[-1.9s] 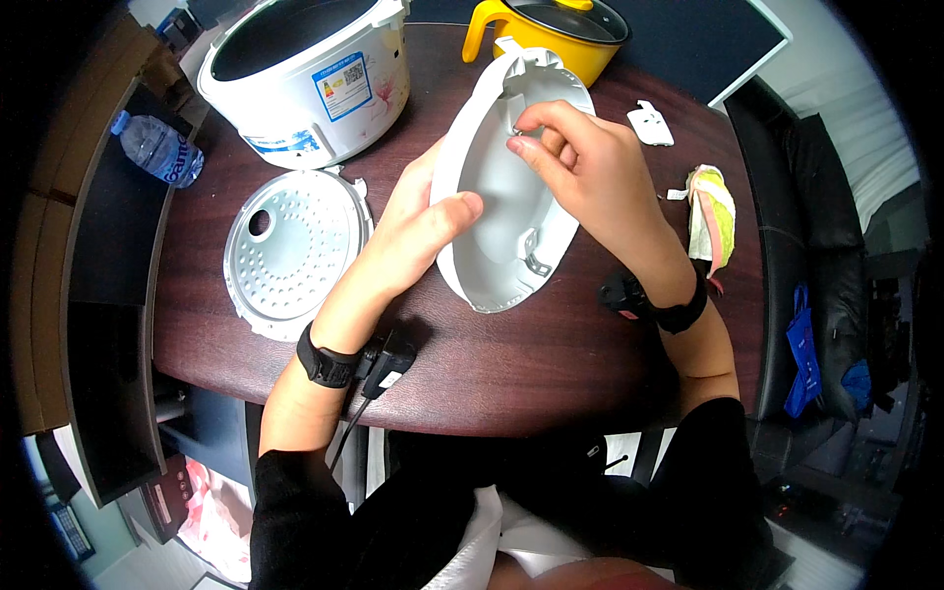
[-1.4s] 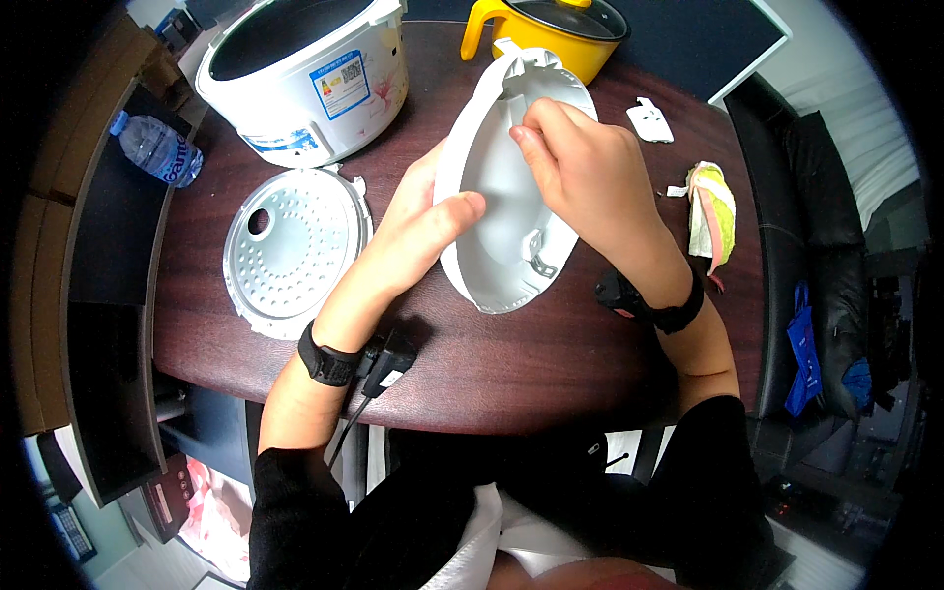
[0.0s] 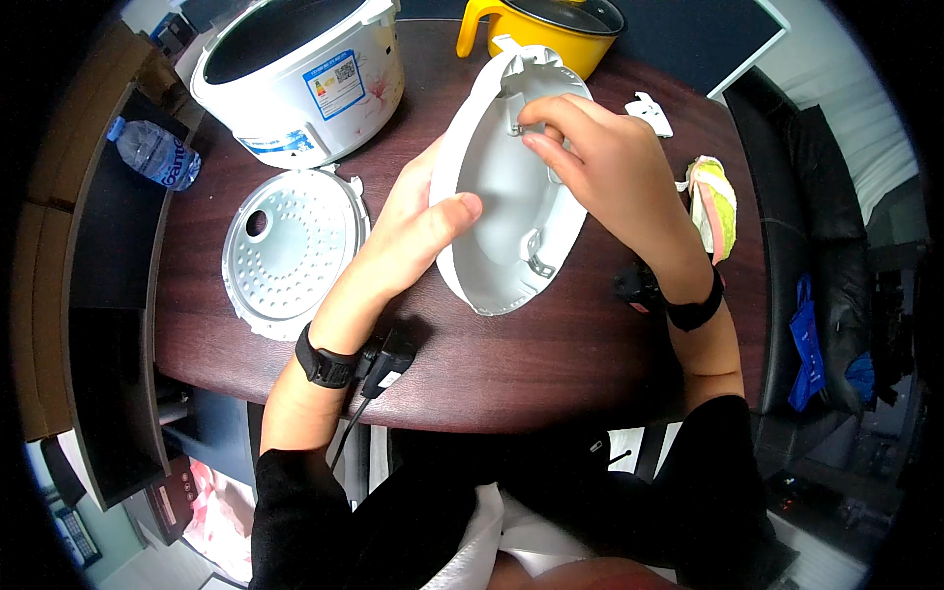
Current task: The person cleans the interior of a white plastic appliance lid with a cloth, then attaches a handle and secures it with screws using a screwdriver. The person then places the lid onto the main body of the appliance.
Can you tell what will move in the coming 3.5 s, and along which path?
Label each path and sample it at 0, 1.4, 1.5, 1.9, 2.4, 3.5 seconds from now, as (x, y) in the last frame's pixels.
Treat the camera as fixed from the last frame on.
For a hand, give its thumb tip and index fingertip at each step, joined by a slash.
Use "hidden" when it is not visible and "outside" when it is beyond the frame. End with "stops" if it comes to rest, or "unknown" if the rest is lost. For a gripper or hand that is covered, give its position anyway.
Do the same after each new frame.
left hand: (485, 200)/(496, 131) (474, 198)/(485, 154) (470, 196)/(482, 153) (476, 202)/(489, 159) (442, 190)/(465, 147) (409, 162)/(444, 173)
right hand: (527, 139)/(536, 126) (515, 138)/(530, 125) (515, 139)/(530, 126) (516, 142)/(529, 130) (586, 109)/(598, 116) (642, 170)/(652, 171)

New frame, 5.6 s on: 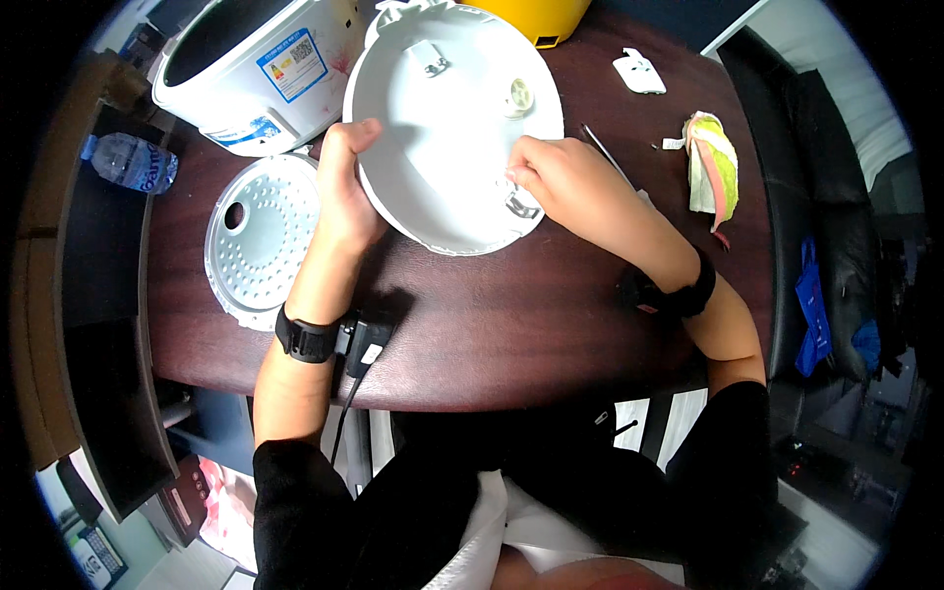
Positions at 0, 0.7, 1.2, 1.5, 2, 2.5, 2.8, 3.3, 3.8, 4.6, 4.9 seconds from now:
white plastic appliance lid: (453, 128) (423, 104) (421, 103) (421, 105) (423, 106) stops
small metal screw: (510, 180) (493, 137) (491, 132) (492, 133) (493, 136) (494, 139) hidden hidden hidden hidden hidden
left hand: (351, 122)/(392, 130) (323, 122)/(360, 92) (321, 125)/(362, 89) (321, 123)/(373, 101) (326, 125)/(374, 97) (323, 127)/(371, 93) (323, 125)/(369, 92) (324, 126)/(370, 92) (326, 124)/(368, 92) stops
right hand: (510, 173)/(521, 172) (498, 136)/(510, 131) (500, 137)/(507, 131) (502, 138)/(514, 135) (499, 141)/(512, 136) (506, 138)/(515, 131) (504, 142)/(516, 135) stops

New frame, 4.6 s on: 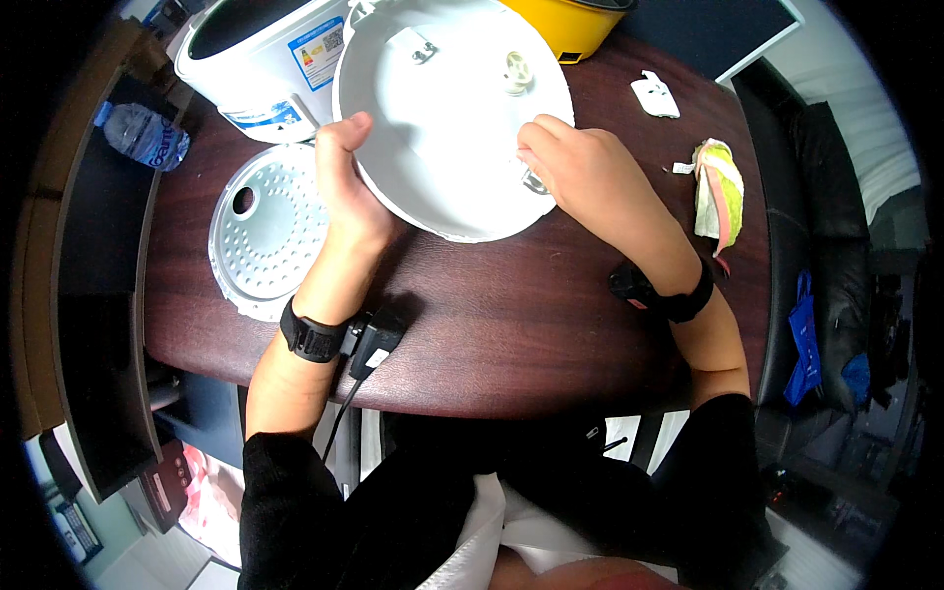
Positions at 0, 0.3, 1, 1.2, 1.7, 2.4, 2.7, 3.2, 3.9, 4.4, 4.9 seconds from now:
left hand: (350, 116)/(391, 89) (349, 114)/(389, 83) (347, 114)/(389, 87) (348, 114)/(382, 86) (346, 109)/(379, 81) (345, 109)/(377, 81) (344, 106)/(378, 75) (346, 109)/(377, 80) (346, 106)/(390, 93) (343, 105)/(391, 94) (351, 111)/(380, 82)

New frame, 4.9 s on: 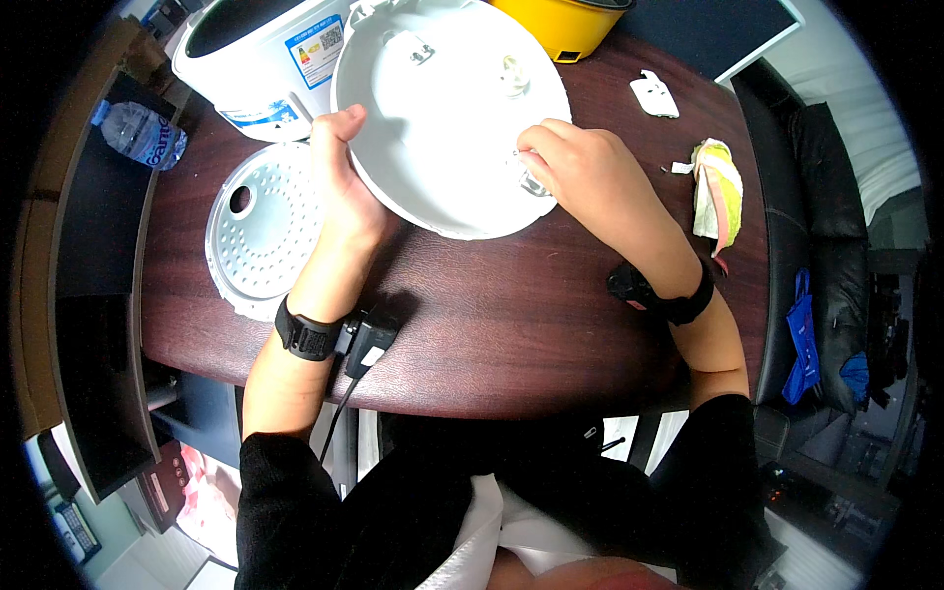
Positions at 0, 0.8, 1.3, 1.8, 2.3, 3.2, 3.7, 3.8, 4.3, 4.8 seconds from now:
left hand: (347, 109)/(377, 81) (344, 101)/(387, 91) (348, 105)/(393, 100) (343, 108)/(395, 102) (348, 118)/(388, 89) (349, 120)/(395, 97) (342, 120)/(389, 92) (343, 122)/(387, 93) (327, 112)/(384, 96) (348, 126)/(369, 90)

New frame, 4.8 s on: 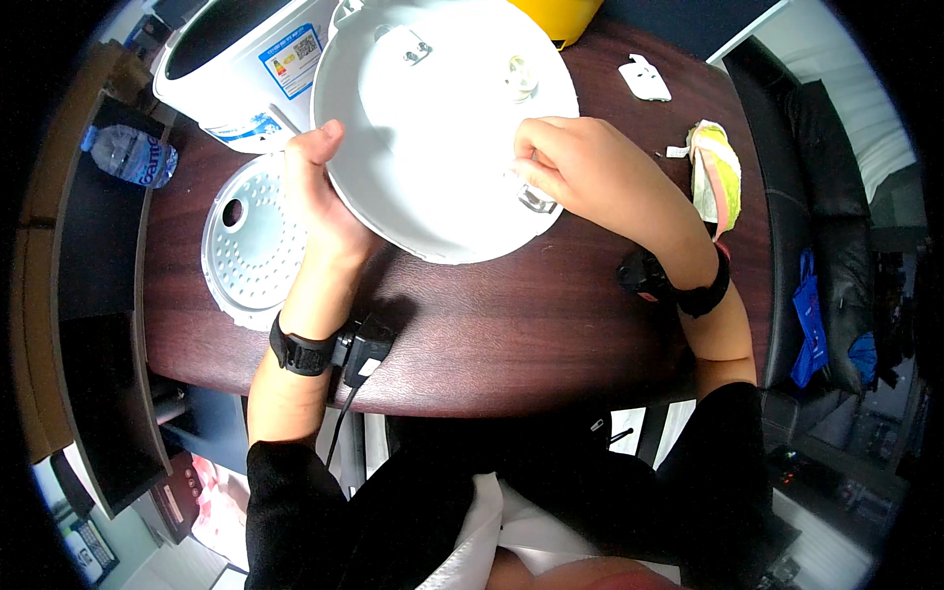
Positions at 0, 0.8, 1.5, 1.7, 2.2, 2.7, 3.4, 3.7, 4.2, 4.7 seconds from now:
white plastic appliance lid: (444, 125) (440, 121) (443, 123) (444, 123) (441, 123) (444, 119) (447, 114) (433, 91) stops
right hand: (518, 163)/(533, 156) (517, 155)/(527, 151) (521, 165)/(533, 156) (521, 169)/(533, 160) (517, 159)/(541, 169) (520, 165)/(540, 166) (558, 93)/(554, 113) (556, 94)/(535, 114) (545, 100)/(552, 121) (536, 153)/(548, 141)

